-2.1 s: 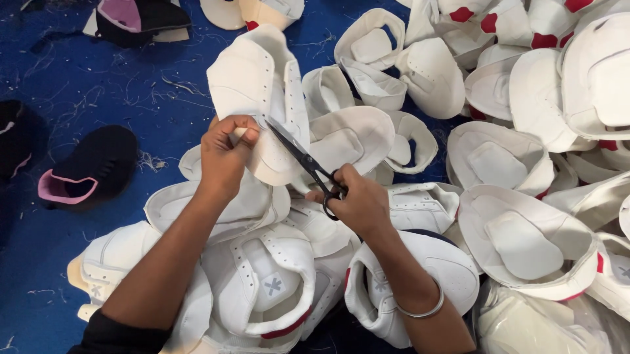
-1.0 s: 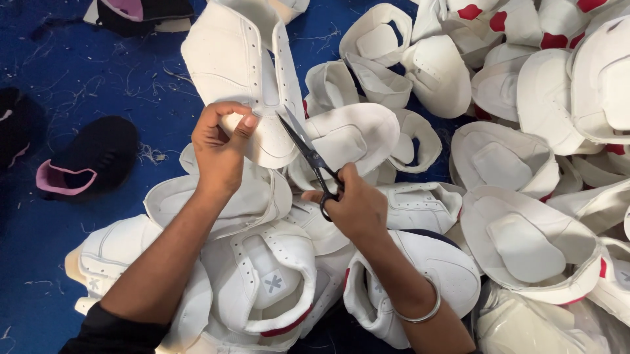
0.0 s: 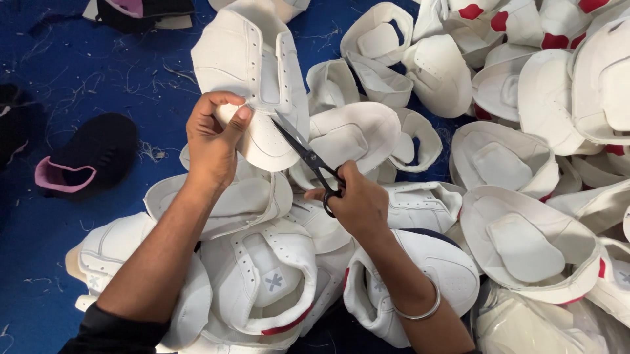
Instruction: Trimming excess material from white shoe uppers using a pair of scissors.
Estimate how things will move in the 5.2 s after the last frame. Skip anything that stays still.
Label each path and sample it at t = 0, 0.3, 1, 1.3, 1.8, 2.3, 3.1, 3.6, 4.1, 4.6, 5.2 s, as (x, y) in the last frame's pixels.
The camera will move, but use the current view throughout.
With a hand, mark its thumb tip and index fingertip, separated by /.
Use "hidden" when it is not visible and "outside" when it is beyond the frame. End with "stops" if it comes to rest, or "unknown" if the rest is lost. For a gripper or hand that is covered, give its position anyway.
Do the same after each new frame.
black-handled scissors: (312, 159) (311, 160) (309, 161) (309, 160) (380, 135) (409, 136) (392, 136) (381, 139) (377, 139) (398, 136) (389, 135)
white shoe upper with red heel tab: (252, 85) (256, 87) (258, 96) (259, 96) (332, 117) (349, 132) (333, 134) (334, 133) (326, 133) (338, 136) (332, 138)
left hand: (248, 111)/(241, 104) (250, 112)/(244, 104) (252, 114)/(246, 106) (252, 115)/(246, 107) (326, 195)/(339, 163) (306, 153)/(306, 139) (297, 166)/(306, 160) (306, 162)/(307, 168) (305, 167)/(308, 163) (304, 160)/(302, 160) (309, 158)/(306, 166)
right hand: (306, 194)/(343, 183) (305, 196)/(343, 184) (307, 198)/(341, 185) (331, 189)/(344, 185) (367, 176)/(345, 154) (370, 175)/(363, 173) (355, 190)/(361, 141) (349, 187)/(362, 142) (345, 187)/(355, 153) (362, 181)/(362, 146) (358, 184)/(363, 142)

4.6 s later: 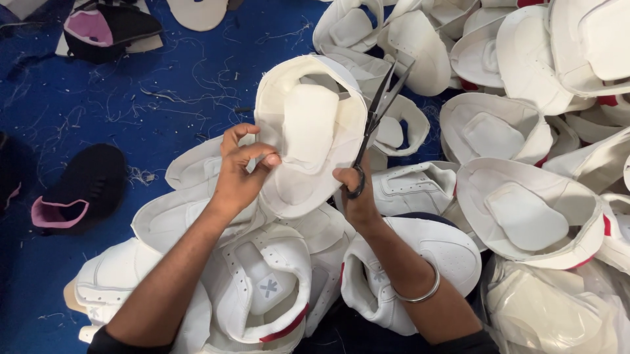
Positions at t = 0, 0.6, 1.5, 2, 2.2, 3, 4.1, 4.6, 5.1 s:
black-handled scissors: (371, 123) (360, 123) (354, 124) (364, 124) (361, 119) (285, 155) (281, 163) (286, 158) (302, 144)
white shoe upper with red heel tab: (310, 133) (303, 136) (302, 137) (303, 132) (297, 126) (211, 88) (232, 95) (236, 94) (250, 96)
left hand: (280, 162)/(278, 162) (283, 159)/(283, 168) (282, 168)/(284, 164) (278, 154)/(280, 156) (270, 147)/(272, 150) (207, 121)/(210, 123) (225, 125)/(223, 131) (221, 125)/(226, 132) (239, 133)/(239, 134)
right hand: (340, 175)/(337, 138) (336, 178)/(337, 135) (329, 174)/(333, 145) (331, 178)/(338, 131) (329, 169)/(338, 130) (299, 190)/(321, 173) (286, 198)/(319, 182) (302, 191)/(318, 184) (296, 180)/(322, 180)

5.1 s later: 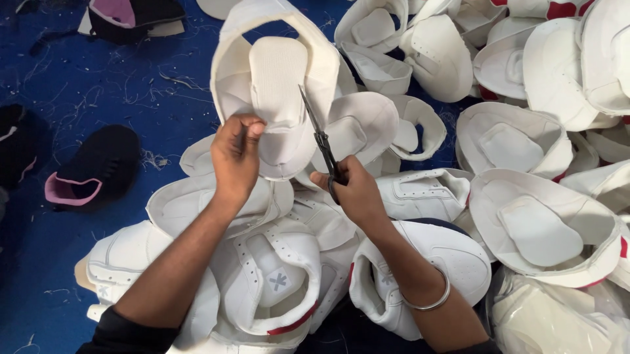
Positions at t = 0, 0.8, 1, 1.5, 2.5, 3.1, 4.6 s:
black-handled scissors: (322, 141) (296, 164) (303, 157) (390, 120) (418, 125) (412, 118) (395, 130)
white shoe upper with red heel tab: (276, 88) (268, 91) (290, 95) (299, 88) (304, 145) (333, 176) outside
white shoe upper with red heel tab: (356, 130) (356, 130) (356, 130) (356, 130) (356, 130) (356, 130) (345, 177)
left hand: (262, 125)/(261, 126) (262, 124)/(260, 114) (276, 133)/(272, 121) (259, 133)/(266, 131) (260, 125)/(275, 126) (245, 122)/(254, 125) (267, 210)/(280, 206)
right hand: (313, 176)/(338, 179) (317, 195)/(310, 203) (333, 190)/(314, 201) (414, 157)/(353, 159) (368, 159)/(370, 139) (403, 156)/(404, 148) (373, 165)/(345, 165)

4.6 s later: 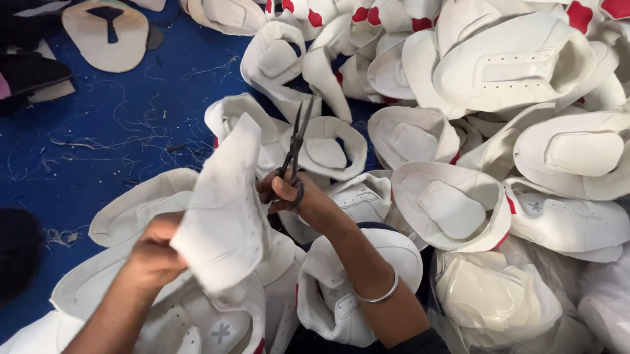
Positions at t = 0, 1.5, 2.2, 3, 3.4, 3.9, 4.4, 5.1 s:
black-handled scissors: (295, 146) (293, 150) (237, 196) (317, 140) (296, 148) (332, 143) (291, 150) (240, 185)
white shoe upper with red heel tab: (224, 205) (209, 146) (139, 126) (213, 155) (245, 176) (252, 153) (205, 151) (88, 139)
left hand: (189, 252)/(201, 245) (206, 187)/(202, 169) (141, 171)/(130, 158) (176, 199)/(195, 185) (185, 201)/(214, 187) (198, 177)/(172, 154) (208, 196)/(211, 174) (154, 175)/(145, 151)
right hand: (281, 182)/(262, 188) (258, 189)/(264, 193) (287, 198)/(253, 258) (326, 158)/(274, 164) (278, 213)/(270, 198) (298, 215)/(296, 201) (258, 204)/(251, 189) (245, 213)/(276, 204)

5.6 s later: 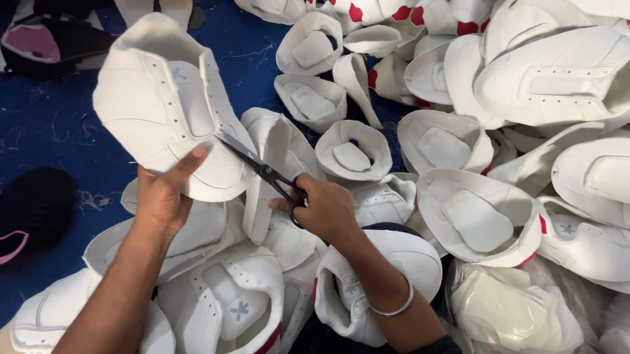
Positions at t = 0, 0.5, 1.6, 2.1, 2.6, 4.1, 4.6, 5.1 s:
black-handled scissors: (266, 172) (271, 166) (259, 180) (340, 152) (364, 150) (262, 173) (260, 173) (266, 171)
white shoe upper with red heel tab: (172, 108) (164, 109) (180, 119) (249, 109) (243, 127) (164, 106) (174, 110) (173, 109)
left hand: (203, 155)/(191, 128) (195, 151)/(186, 127) (197, 151)/(202, 138) (287, 243)/(300, 199) (258, 176)/(243, 204) (181, 142)/(178, 137) (189, 145)/(190, 141) (189, 145)/(191, 147)
right hand: (276, 204)/(300, 201) (269, 204)/(302, 199) (270, 208)/(296, 209) (296, 195)/(311, 183) (318, 177)/(312, 159) (264, 210)/(293, 199) (274, 203)/(294, 198) (280, 202)/(303, 201)

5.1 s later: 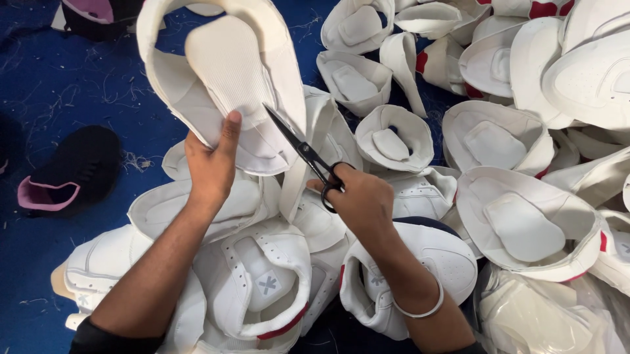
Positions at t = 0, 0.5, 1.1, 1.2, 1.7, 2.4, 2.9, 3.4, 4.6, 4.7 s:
black-handled scissors: (306, 151) (300, 158) (296, 157) (296, 157) (301, 158) (315, 148) (299, 169) (361, 126) (326, 148) (321, 150)
white shoe upper with red heel tab: (224, 79) (226, 82) (230, 84) (229, 85) (225, 83) (223, 82) (218, 76) (278, 90) (242, 106) (222, 95)
left hand: (237, 117)/(236, 119) (234, 116)/(237, 125) (238, 117)/(240, 121) (238, 117)/(239, 117) (235, 116)/(237, 124) (233, 115)/(234, 109) (229, 115)/(231, 111) (244, 129)/(256, 115) (261, 137)/(264, 140) (257, 133)/(250, 130)
right hand: (317, 185)/(341, 187) (305, 184)/(336, 188) (310, 185)/(335, 187) (306, 186)/(335, 187) (295, 194)/(335, 192) (305, 184)/(336, 189) (305, 199)/(335, 195) (338, 165)/(334, 166) (309, 185)/(328, 176) (304, 188)/(338, 175)

